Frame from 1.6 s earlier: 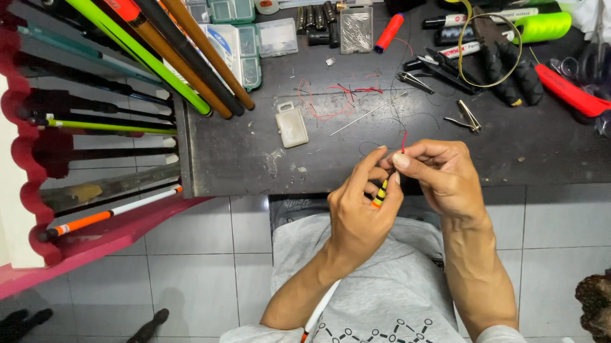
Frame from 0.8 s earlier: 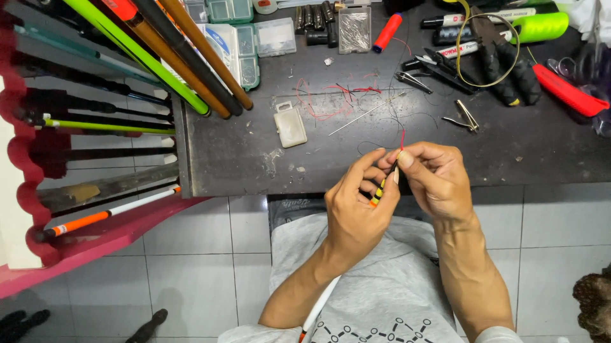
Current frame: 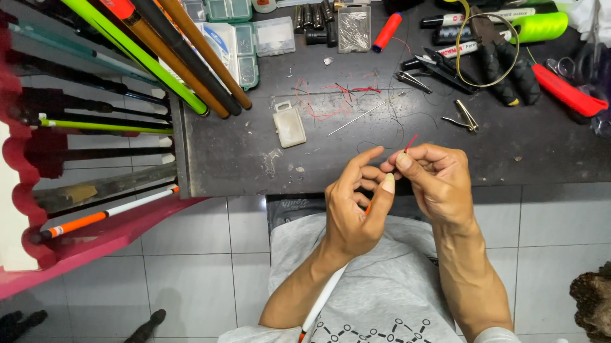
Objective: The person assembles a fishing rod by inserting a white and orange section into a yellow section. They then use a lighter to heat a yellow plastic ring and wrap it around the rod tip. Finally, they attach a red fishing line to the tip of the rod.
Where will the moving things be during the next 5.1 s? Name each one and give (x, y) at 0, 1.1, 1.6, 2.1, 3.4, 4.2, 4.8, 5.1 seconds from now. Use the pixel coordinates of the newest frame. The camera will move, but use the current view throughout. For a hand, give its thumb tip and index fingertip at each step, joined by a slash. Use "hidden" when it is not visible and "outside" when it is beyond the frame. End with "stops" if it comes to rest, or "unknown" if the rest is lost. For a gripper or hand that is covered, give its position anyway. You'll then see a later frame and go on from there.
white and orange telescopic fishing rod: (368, 208) (373, 205) (361, 206) (345, 232) (399, 170) (401, 180) (396, 188) (386, 198)
left hand: (390, 182)/(383, 151) (367, 169)/(377, 151) (351, 160)/(366, 145) (352, 139)/(374, 128) (346, 223)/(351, 232) (337, 229)/(351, 247) (364, 227)/(364, 195) (429, 198)/(409, 135)
right hand: (397, 156)/(391, 157) (398, 151)/(390, 150) (390, 189)/(377, 194) (328, 259)/(327, 268) (419, 170)/(405, 163) (497, 116)/(469, 118) (463, 145)/(447, 128) (443, 159)/(428, 141)

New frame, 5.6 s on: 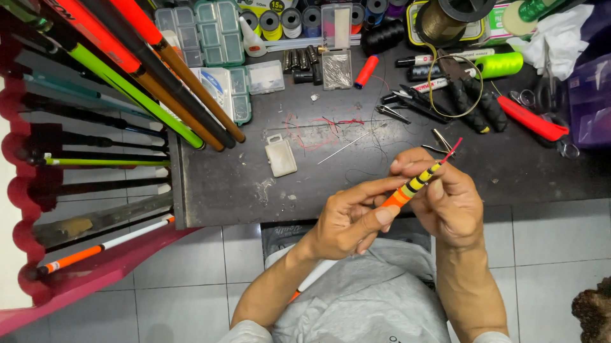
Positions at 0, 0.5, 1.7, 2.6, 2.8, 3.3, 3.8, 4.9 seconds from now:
white and orange telescopic fishing rod: (391, 203) (367, 239) (377, 252) (349, 235) (324, 207) (325, 207) (326, 204) (348, 211)
thin black thread: (378, 143) (378, 143) (378, 143) (378, 143) (378, 143) (378, 143) (399, 153) (405, 172)
left hand: (388, 212)/(400, 183) (396, 229)/(395, 194) (403, 234)/(411, 199) (373, 222)/(351, 169) (334, 210)/(310, 164) (334, 209)/(325, 177) (333, 208)/(329, 182) (367, 210)/(364, 200)
right hand: (438, 183)/(408, 172) (422, 195)/(406, 187) (444, 193)/(418, 183) (439, 163)/(422, 154) (415, 154)/(414, 143) (382, 153)/(390, 153) (412, 155)/(411, 161) (423, 194)/(423, 195)

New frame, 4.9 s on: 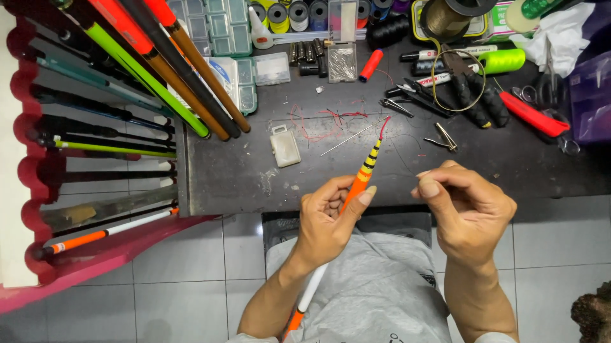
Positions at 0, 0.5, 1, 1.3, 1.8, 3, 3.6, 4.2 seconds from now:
white and orange telescopic fishing rod: (351, 196) (357, 217) (323, 237) (302, 244) (300, 231) (301, 214) (408, 61) (391, 53)
thin black thread: (409, 157) (394, 181) hidden hidden hidden hidden hidden hidden
left hand: (370, 195)/(368, 186) (368, 222)/(372, 206) (324, 250)/(325, 234) (283, 273)/(284, 264) (259, 285)/(261, 279) (243, 246)/(245, 231) (403, 78)/(408, 51) outside
right hand: (425, 180)/(426, 181) (397, 186)/(395, 185) (422, 143)/(418, 144) (421, 133)/(416, 136) (413, 110)/(408, 116) (440, 65)/(433, 65) (459, 7)/(448, 19) outside

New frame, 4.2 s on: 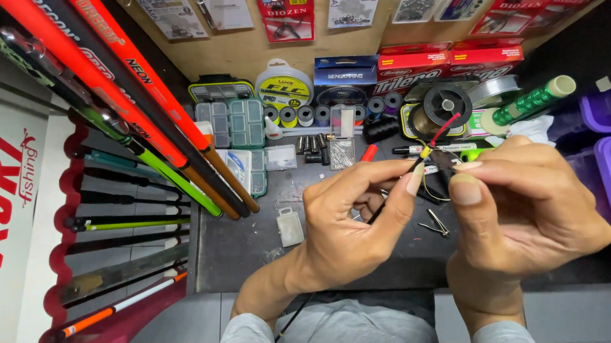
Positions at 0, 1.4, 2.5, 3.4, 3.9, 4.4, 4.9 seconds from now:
white and orange telescopic fishing rod: (377, 212) (404, 152) (415, 171) (407, 164) stops
thin black thread: (439, 170) (414, 155) hidden hidden hidden hidden hidden
left hand: (414, 181)/(410, 166) (398, 168)/(396, 145) (406, 182)/(417, 168) (394, 170)/(393, 162) (394, 174)/(393, 164) (394, 174)/(394, 164) (392, 169)/(396, 166)
right hand: (465, 178)/(473, 171) (421, 160)/(432, 157) (427, 169)/(427, 154) (431, 167)/(419, 166) (417, 175)/(410, 181) (421, 175)/(417, 178) (418, 169)/(417, 175)

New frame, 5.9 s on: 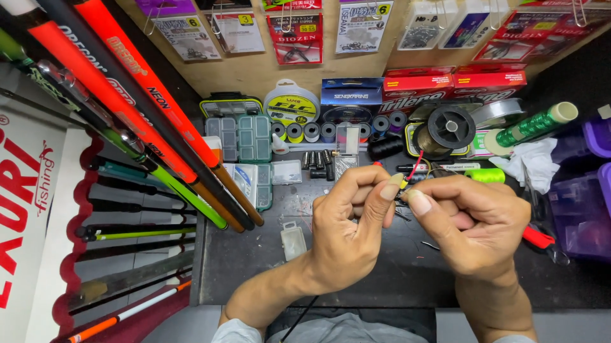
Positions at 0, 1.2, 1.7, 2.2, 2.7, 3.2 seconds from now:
white and orange telescopic fishing rod: (402, 185) (393, 214) (371, 222) (406, 185) (410, 185) (414, 188)
left hand: (392, 190)/(394, 188) (402, 212)/(401, 181) (399, 198)/(408, 177) (401, 203)/(407, 179) (397, 201)/(409, 183) (398, 204)/(413, 185)
right hand: (414, 194)/(411, 196) (415, 185)/(415, 186) (420, 184)/(420, 179) (443, 186)/(444, 196) stops

